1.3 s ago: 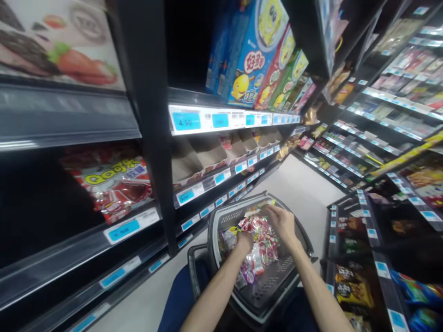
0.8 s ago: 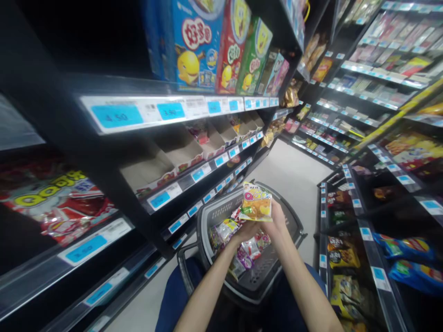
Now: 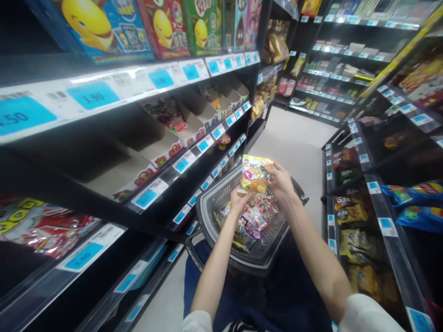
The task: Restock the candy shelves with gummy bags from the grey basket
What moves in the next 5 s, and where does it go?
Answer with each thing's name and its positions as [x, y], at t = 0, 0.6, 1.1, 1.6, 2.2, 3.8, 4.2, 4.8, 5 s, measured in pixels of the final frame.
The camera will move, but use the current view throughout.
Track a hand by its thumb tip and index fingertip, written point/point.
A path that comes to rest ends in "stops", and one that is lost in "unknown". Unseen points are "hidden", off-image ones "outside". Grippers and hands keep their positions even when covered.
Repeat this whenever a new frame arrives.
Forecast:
yellow pineapple gummy bag: [256, 174] [256, 175] [257, 174] [248, 170] [242, 172] [270, 168] [241, 176] [246, 171] [246, 171]
left hand: [256, 193]/[251, 185] [258, 195]/[251, 185] [257, 191]/[252, 187] [254, 189]/[251, 185] [259, 197]/[254, 186] [256, 197]/[254, 186] [256, 192]/[245, 179] [242, 186]/[242, 178] [242, 187]/[241, 181]
right hand: [264, 167]/[270, 162] [265, 165]/[270, 162] [268, 164]/[272, 162] [242, 173]/[262, 156] [242, 181]/[246, 163] [283, 160]/[253, 159] [247, 172]/[249, 161] [257, 163]/[256, 162] [259, 163]/[257, 163]

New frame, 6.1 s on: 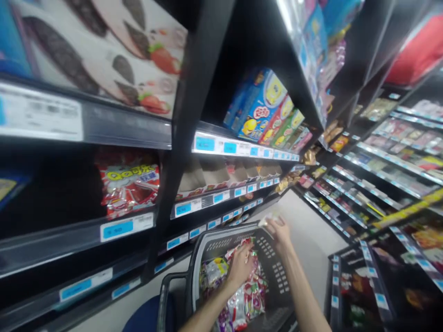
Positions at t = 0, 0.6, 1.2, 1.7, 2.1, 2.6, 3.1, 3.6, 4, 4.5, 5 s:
yellow pineapple gummy bag: [266, 222] [271, 169] [265, 165] [258, 161] [258, 165] stops
red QQ cola gummy bag: hidden hidden hidden hidden hidden hidden hidden [245, 248] [255, 248] [261, 237] [264, 237]
left hand: [247, 255]/[254, 244] [248, 269]/[252, 271] [249, 273]/[255, 272] [252, 270]/[256, 273] [245, 288]/[245, 291] [245, 302]/[242, 292] [244, 299]/[241, 291] [240, 262]/[241, 249] [255, 264]/[254, 253] [254, 246]/[245, 245] [255, 249]/[246, 250]
right hand: [265, 217]/[277, 214] [272, 166]/[280, 168] [261, 165]/[271, 163] [255, 164]/[257, 164] [251, 213]/[252, 206] [254, 280]/[252, 267] unknown

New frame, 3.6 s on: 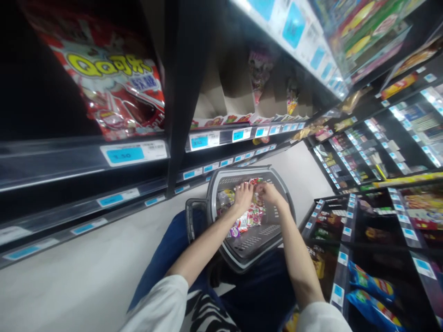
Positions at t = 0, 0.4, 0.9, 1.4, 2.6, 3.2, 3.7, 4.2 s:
red QQ cola gummy bag: [256, 189] [268, 191] [277, 183] [281, 184] [276, 187] [278, 187] [279, 184] [280, 180]
left hand: [250, 198]/[252, 189] [265, 202]/[265, 194] [269, 190]/[259, 187] [270, 193]/[259, 191] [271, 197]/[252, 196] [271, 200]/[256, 199] [269, 196]/[262, 192] [265, 189]/[257, 184]
right hand: [261, 194]/[256, 193] [282, 185]/[276, 180] [293, 178]/[290, 176] [300, 177]/[295, 175] [290, 176]/[287, 174] [293, 175]/[288, 174] [298, 175]/[292, 175] [309, 173]/[299, 184]

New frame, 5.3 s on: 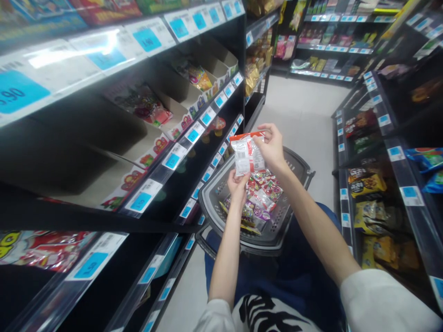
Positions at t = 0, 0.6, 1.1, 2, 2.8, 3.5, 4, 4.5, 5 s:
red QQ cola gummy bag: [248, 153] [247, 154] [247, 154] [250, 153] [251, 157] [250, 159] [252, 168] [242, 159] [213, 192]
left hand: [252, 173]/[241, 169] [252, 173]/[242, 169] [252, 173]/[242, 170] [248, 174]/[238, 168] [251, 173]/[247, 173] [254, 172]/[247, 169] [264, 179]/[254, 164] [255, 174]/[246, 161] [229, 218]/[192, 196]
right hand: [254, 138]/[258, 129] [253, 138]/[256, 131] [252, 138]/[256, 131] [257, 141]/[255, 134] [254, 143]/[250, 139] [254, 142]/[251, 140] [247, 152]/[247, 155] [239, 163]/[243, 153] [212, 195]/[217, 183]

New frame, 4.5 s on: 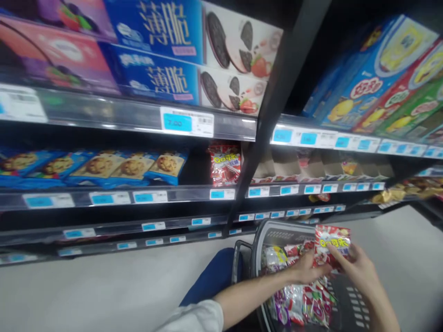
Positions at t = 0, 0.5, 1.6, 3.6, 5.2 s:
red QQ cola gummy bag: [332, 247] [294, 241] [228, 164] hidden [224, 173]
left hand: [339, 275]/[334, 253] [292, 276]/[279, 225] [222, 177]/[226, 154] [279, 277]/[285, 278] [313, 239]/[314, 241]
right hand: [327, 247]/[333, 242] [292, 242]/[296, 237] [232, 280]/[228, 266] [221, 289]/[217, 293] [318, 269]/[313, 254]

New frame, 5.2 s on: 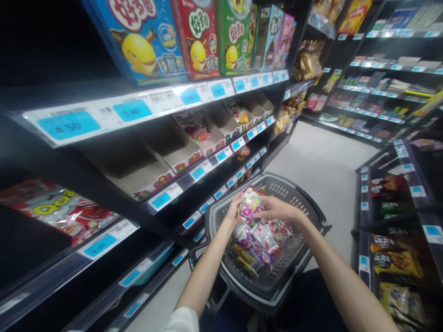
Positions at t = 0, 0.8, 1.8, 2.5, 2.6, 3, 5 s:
purple grape gummy bag: [250, 205] [260, 186] [259, 185] [259, 185] [259, 185] [259, 185] [255, 184]
left hand: [245, 193]/[251, 192] [255, 202]/[249, 189] [254, 200]/[247, 189] [258, 207]/[263, 207] [260, 210]/[265, 211] [259, 209]/[264, 211] [246, 197]/[249, 191]
right hand: [254, 215]/[251, 205] [266, 177]/[265, 177] [263, 177]/[264, 176] [269, 165]/[257, 175] [269, 166]/[258, 176] [270, 167]/[260, 175] [275, 166]/[266, 168]

